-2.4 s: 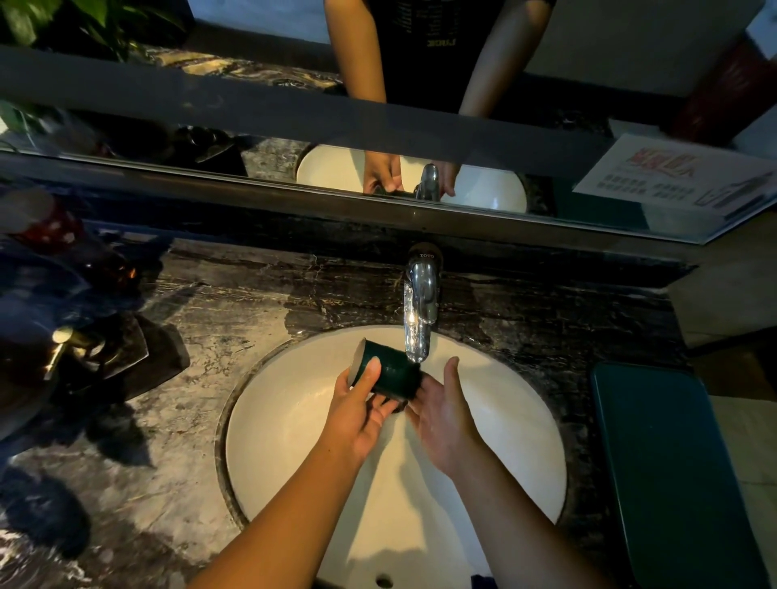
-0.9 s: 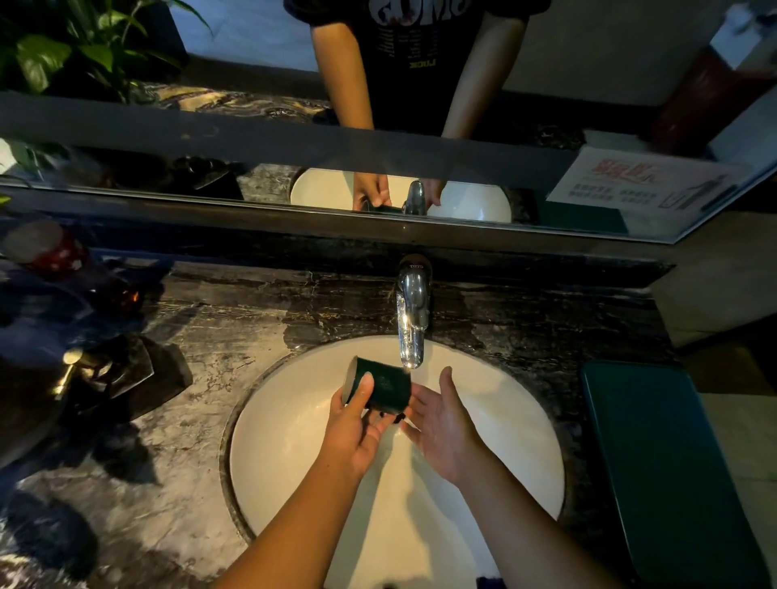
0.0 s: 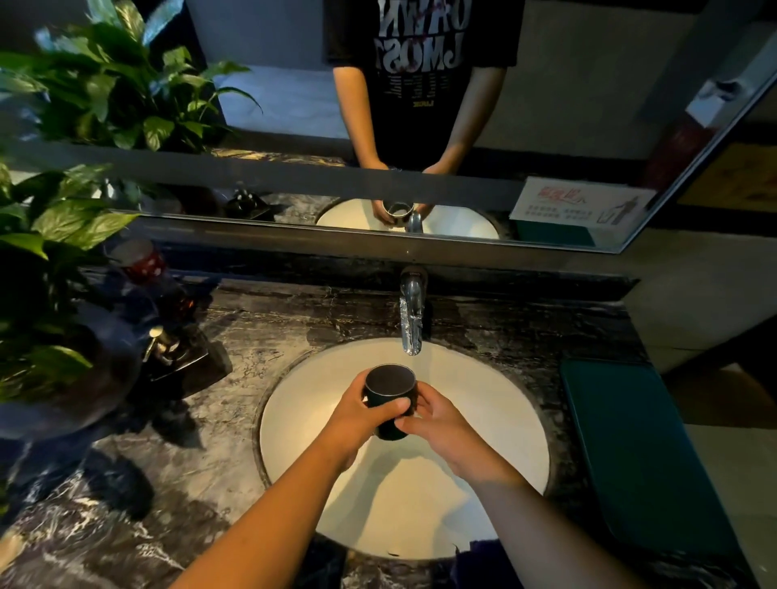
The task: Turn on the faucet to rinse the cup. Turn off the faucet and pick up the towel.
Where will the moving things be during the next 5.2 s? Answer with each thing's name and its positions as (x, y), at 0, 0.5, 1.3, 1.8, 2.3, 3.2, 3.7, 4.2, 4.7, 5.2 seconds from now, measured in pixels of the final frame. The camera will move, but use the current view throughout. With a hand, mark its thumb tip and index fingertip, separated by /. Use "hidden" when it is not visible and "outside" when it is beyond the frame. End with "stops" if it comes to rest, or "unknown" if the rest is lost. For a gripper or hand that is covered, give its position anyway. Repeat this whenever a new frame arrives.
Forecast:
dark green metal cup: (391, 400) (400, 417) (418, 430) (419, 432) (402, 393) (397, 384) (387, 386) (382, 399) (386, 412) (408, 438)
left hand: (411, 403)/(394, 372) (414, 436)/(406, 391) (398, 418)/(421, 435) (399, 413)/(418, 436) (393, 386)/(395, 376) (403, 389)/(391, 354) (392, 390)/(380, 357) (387, 405)/(376, 369) (389, 419)/(380, 382) (412, 447)/(405, 405)
right hand: (397, 424)/(395, 387) (393, 447)/(400, 398) (411, 399)/(417, 421) (413, 398)/(415, 422) (413, 367)/(408, 372) (425, 316)/(412, 330) (417, 313)/(408, 325) (414, 331)/(406, 338) (414, 346)/(409, 350) (446, 409)/(429, 402)

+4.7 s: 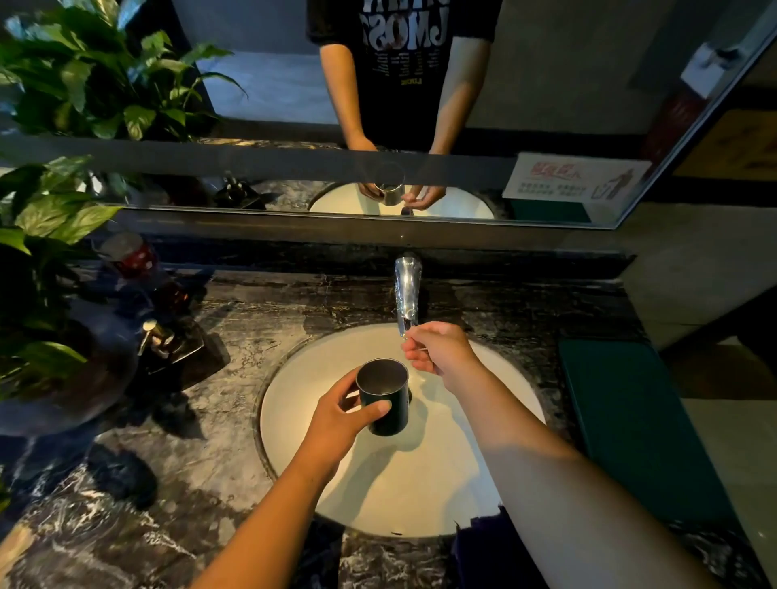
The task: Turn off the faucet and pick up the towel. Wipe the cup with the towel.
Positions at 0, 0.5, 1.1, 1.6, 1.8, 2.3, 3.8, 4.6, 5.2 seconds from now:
dark green metal cup: (384, 396) (405, 421) (448, 530) (418, 575) (422, 586) outside (445, 481) (471, 479) (472, 472)
purple towel: (490, 554) (490, 554) (490, 554) outside outside outside outside outside outside
left hand: (386, 403)/(377, 366) (409, 429)/(402, 388) (456, 542)/(441, 486) outside/(405, 524) outside/(407, 530) outside/(404, 544) (426, 470)/(432, 443) (480, 438)/(492, 435) (468, 432)/(490, 433)
right hand: (410, 330)/(406, 334) (442, 391)/(426, 384) (515, 572)/(500, 534) outside/(488, 565) outside/(486, 569) outside/(486, 573) (702, 493)/(584, 448) (591, 545)/(514, 409) (579, 510)/(474, 449)

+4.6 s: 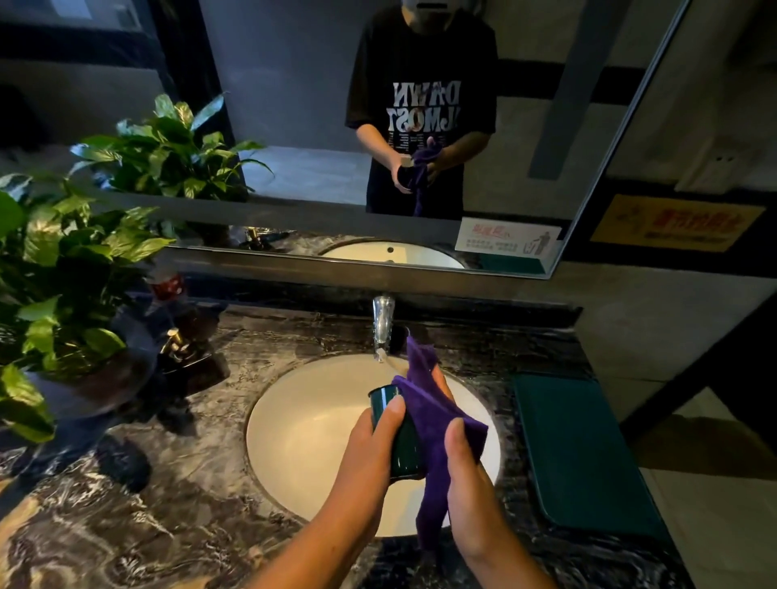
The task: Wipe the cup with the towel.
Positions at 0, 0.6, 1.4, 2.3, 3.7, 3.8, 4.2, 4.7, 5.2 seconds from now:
dark green metal cup: (398, 432) (399, 425) (414, 440) (416, 447) (415, 440) (427, 447) (405, 418) (404, 432) (401, 445)
purple towel: (436, 431) (436, 441) (448, 418) (445, 441) (444, 427) (456, 417) (438, 412) (439, 404) (432, 403)
left hand: (403, 396)/(419, 406) (394, 389)/(417, 403) (403, 386)/(428, 412) (399, 390)/(437, 399) (403, 395)/(443, 407) (405, 399)/(446, 413) (378, 380)/(418, 386) (405, 377)/(441, 403) (384, 397)/(419, 393)
right hand: (439, 419)/(425, 371) (442, 411)/(400, 407) (452, 394)/(412, 390) (463, 379)/(407, 395) (455, 385)/(413, 389) (470, 373)/(436, 398) (453, 383)/(409, 374) (431, 388)/(416, 371) (448, 377)/(406, 381)

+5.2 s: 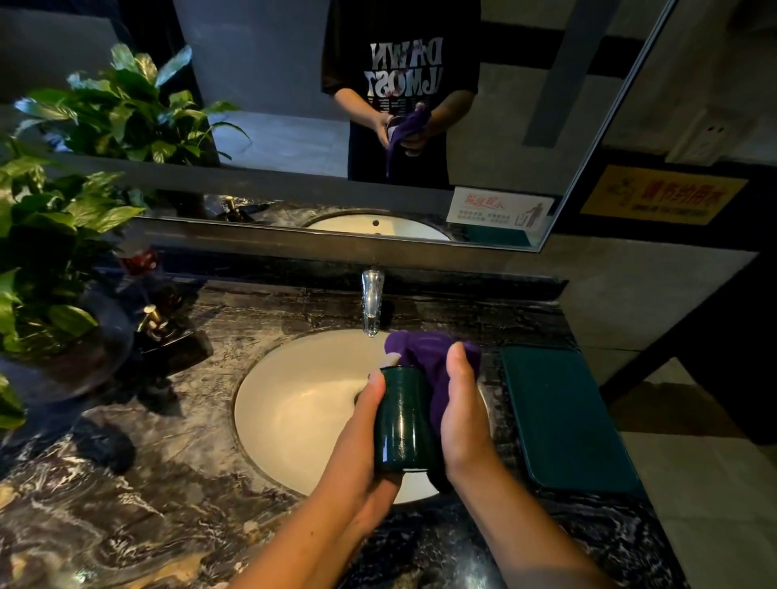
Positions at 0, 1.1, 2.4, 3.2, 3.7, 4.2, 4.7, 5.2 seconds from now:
dark green metal cup: (402, 419) (417, 408) (413, 409) (397, 393) (405, 407) (405, 399) (384, 379) (408, 363)
purple towel: (435, 376) (438, 355) (452, 374) (431, 379) (448, 372) (432, 370) (411, 427) (436, 430)
left hand: (383, 371)/(420, 367) (430, 363)/(431, 380) (402, 370)/(441, 378) (389, 348)/(420, 356) (392, 360)/(433, 373) (388, 355)/(427, 363) (382, 347)/(388, 359) (447, 391)/(417, 339)
right hand: (449, 350)/(405, 355) (461, 325)/(425, 357) (459, 342)/(427, 359) (422, 362)/(402, 347) (451, 340)/(420, 349) (438, 333)/(394, 341) (445, 374)/(398, 367) (472, 370)/(422, 355)

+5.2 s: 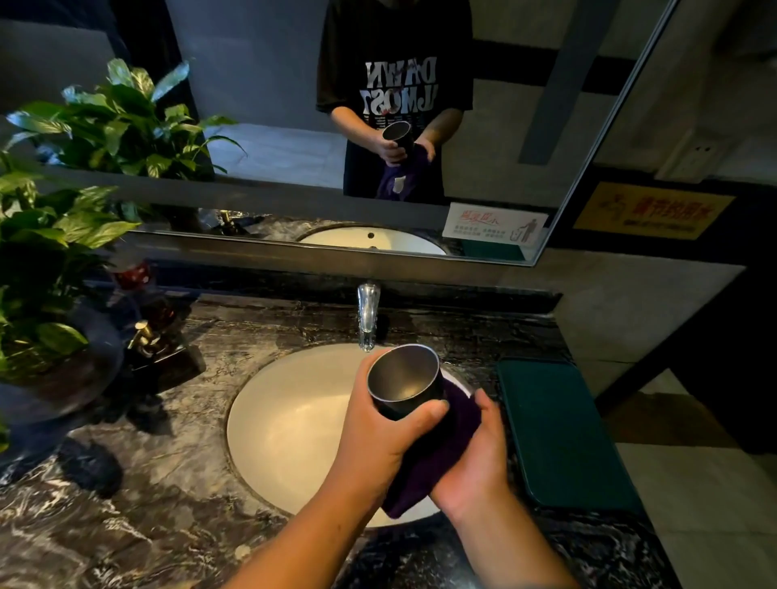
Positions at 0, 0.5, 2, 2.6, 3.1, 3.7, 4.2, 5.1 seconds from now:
dark green metal cup: (407, 384) (406, 390) (392, 385) (388, 411) (391, 402) (417, 404) (412, 426) (409, 433)
purple towel: (435, 451) (452, 448) (469, 441) (464, 392) (436, 440) (430, 459) (459, 432) (455, 433)
left hand: (446, 413)/(416, 358) (449, 418)/(408, 362) (419, 415)/(391, 358) (409, 422)/(408, 362) (388, 360)/(387, 371) (413, 385)/(411, 369) (400, 374)/(416, 402) (400, 394)/(416, 411)
right hand: (471, 388)/(419, 372) (493, 391)/(432, 377) (511, 403)/(472, 377) (456, 387)/(448, 357) (415, 390)/(400, 376) (427, 392)/(409, 391) (419, 426)/(444, 361) (404, 433)/(441, 362)

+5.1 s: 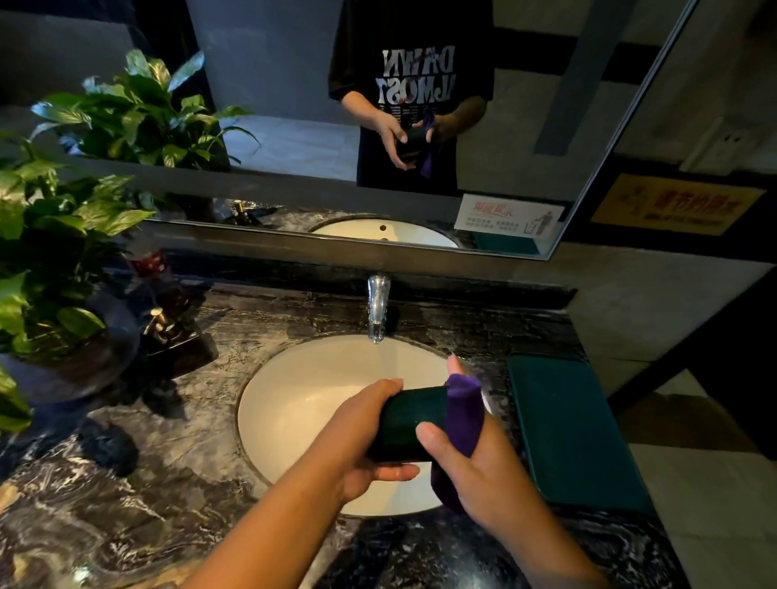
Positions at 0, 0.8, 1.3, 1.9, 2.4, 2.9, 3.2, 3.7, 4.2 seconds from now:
dark green metal cup: (415, 424) (425, 427) (417, 431) (429, 412) (432, 421) (433, 415) (429, 417) (408, 425) (417, 413)
purple towel: (461, 425) (434, 487) (463, 428) (434, 479) (478, 419) (453, 458) (449, 474) (450, 422) (434, 478)
left hand: (407, 384)/(422, 402) (415, 402)/(418, 381) (414, 393)/(430, 417) (419, 394)/(412, 374) (416, 385)/(435, 403) (407, 371)/(417, 362) (416, 387)/(418, 353) (401, 381)/(416, 405) (412, 389)/(400, 338)
right hand: (410, 423)/(448, 354) (419, 423)/(414, 410) (409, 454)/(442, 353) (418, 431)/(423, 391) (427, 440)/(461, 351) (426, 409)/(453, 366) (439, 413)/(432, 388) (403, 440)/(441, 345) (427, 401)/(417, 397)

